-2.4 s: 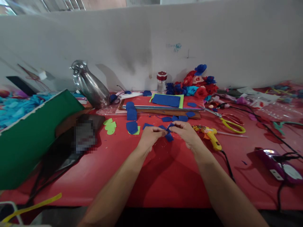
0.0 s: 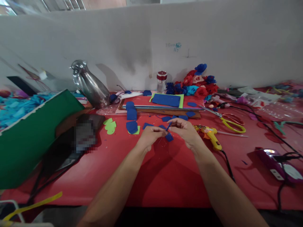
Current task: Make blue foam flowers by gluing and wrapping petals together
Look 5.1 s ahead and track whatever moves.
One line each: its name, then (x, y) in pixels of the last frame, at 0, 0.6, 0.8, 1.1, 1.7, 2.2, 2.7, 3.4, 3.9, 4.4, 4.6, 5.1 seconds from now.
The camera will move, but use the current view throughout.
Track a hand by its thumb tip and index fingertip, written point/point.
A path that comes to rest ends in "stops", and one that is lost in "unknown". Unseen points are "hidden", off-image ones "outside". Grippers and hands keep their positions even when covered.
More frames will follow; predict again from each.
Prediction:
thin stem with blue wrapped tip: (168, 128) (165, 126) (162, 125) (163, 125) (165, 124) (161, 124) (160, 123) stops
left hand: (170, 133)/(167, 133) (168, 129)/(163, 129) (166, 127)/(160, 128) (166, 127)/(159, 128) (167, 129)/(163, 126) (166, 129)/(160, 128) (165, 127)/(159, 128) (164, 126)/(160, 125) (164, 126)/(160, 127) stops
right hand: (169, 128)/(167, 124) (170, 127)/(168, 124) (164, 131)/(164, 129) (161, 132)/(161, 131) (164, 131)/(164, 131) (162, 130)/(162, 132) (160, 130)/(160, 130) stops

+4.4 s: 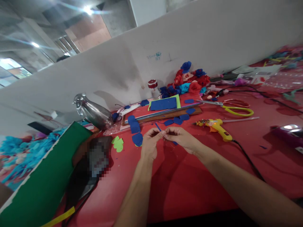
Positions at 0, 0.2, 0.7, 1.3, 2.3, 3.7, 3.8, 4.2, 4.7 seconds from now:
thin stem with blue wrapped tip: (160, 129) (161, 129) (159, 129) (161, 128) (159, 128) (141, 122) (142, 122) (151, 127) (143, 128)
left hand: (166, 133)/(161, 133) (165, 132)/(162, 134) (166, 133)/(161, 135) (166, 132)/(163, 133) (165, 133)/(161, 134) (146, 124)/(144, 129) (147, 125)/(145, 129) (162, 130)/(159, 131) (157, 128)/(155, 128)
right hand: (162, 136)/(165, 137) (162, 136)/(166, 137) (162, 136)/(165, 137) (163, 135)/(165, 136) (161, 138)/(164, 138) (172, 136)/(174, 133) (171, 137)/(174, 133) (173, 136)/(171, 137) (171, 133)/(170, 134)

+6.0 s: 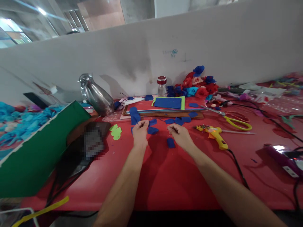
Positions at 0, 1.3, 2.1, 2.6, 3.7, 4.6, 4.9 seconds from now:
thin stem with blue wrapped tip: (138, 122) (155, 124) (123, 123) (157, 122) (158, 123) (162, 127) (170, 130)
blue foam petal: (152, 122) (164, 131) (134, 117) (169, 125) (169, 126) (170, 140) (173, 145)
left hand: (150, 119)/(148, 123) (166, 129)/(165, 130) (142, 117)/(138, 122) (166, 125)/(165, 126) (169, 129)/(167, 129) (173, 134)/(170, 135) (179, 142)/(175, 141)
right hand: (169, 129)/(167, 132) (168, 127)/(168, 128) (169, 127)/(167, 126) (171, 124)/(171, 126) (170, 125)/(170, 126) (198, 131)/(200, 130) (213, 139)/(219, 139)

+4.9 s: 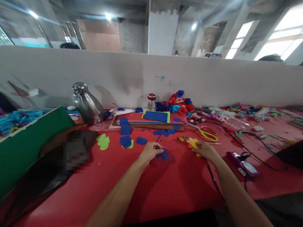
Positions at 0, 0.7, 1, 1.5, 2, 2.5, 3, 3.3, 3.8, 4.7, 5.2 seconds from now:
thin stem with blue wrapped tip: (158, 139) (155, 139) (160, 142) (162, 144) (162, 144) (162, 144) (162, 144) (160, 142) (157, 139) (154, 131) (157, 134)
blue foam petal: (161, 153) (161, 152) (164, 154) (163, 156) (163, 155) (164, 155) (163, 154) (162, 153) (159, 147) (162, 131) (163, 130)
yellow hot glue gun: (192, 143) (189, 151) (182, 157) (180, 158) (181, 158) (183, 157) (188, 150) (191, 138) (191, 142) stops
left hand: (166, 151)/(162, 150) (162, 149)/(160, 150) (162, 152)/(162, 153) (163, 152)/(162, 154) (162, 156)/(162, 153) (161, 156)/(162, 153) (161, 156)/(162, 154) (161, 155)/(161, 152) (158, 147)/(159, 145) (155, 134)/(157, 140) (159, 136)/(159, 142)
right hand: (193, 149)/(197, 149) (187, 157)/(193, 164) (181, 163)/(192, 176) (179, 165)/(191, 176) (179, 165)/(191, 176) (181, 164)/(193, 174) (184, 158)/(192, 164) (188, 144)/(193, 146) (162, 146)/(160, 146) (166, 130)/(166, 132) (166, 131)/(167, 133)

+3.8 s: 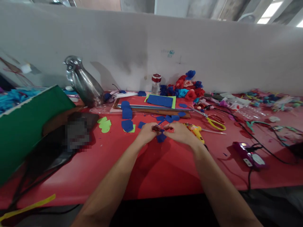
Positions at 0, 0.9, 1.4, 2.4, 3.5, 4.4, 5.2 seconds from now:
thin stem with blue wrapped tip: (159, 125) (157, 117) (160, 119) (162, 121) stops
blue foam petal: (161, 134) (166, 117) (166, 116) (166, 118) stops
left hand: (160, 134)/(161, 131) (158, 120)/(160, 126) (162, 122)/(162, 128) (163, 124)/(162, 130) stops
right hand: (164, 133)/(162, 132) (171, 117)/(170, 118) (171, 117)/(171, 119) (170, 117)/(170, 121) (170, 118)/(170, 121) (168, 120)/(168, 123) (167, 121)/(167, 125)

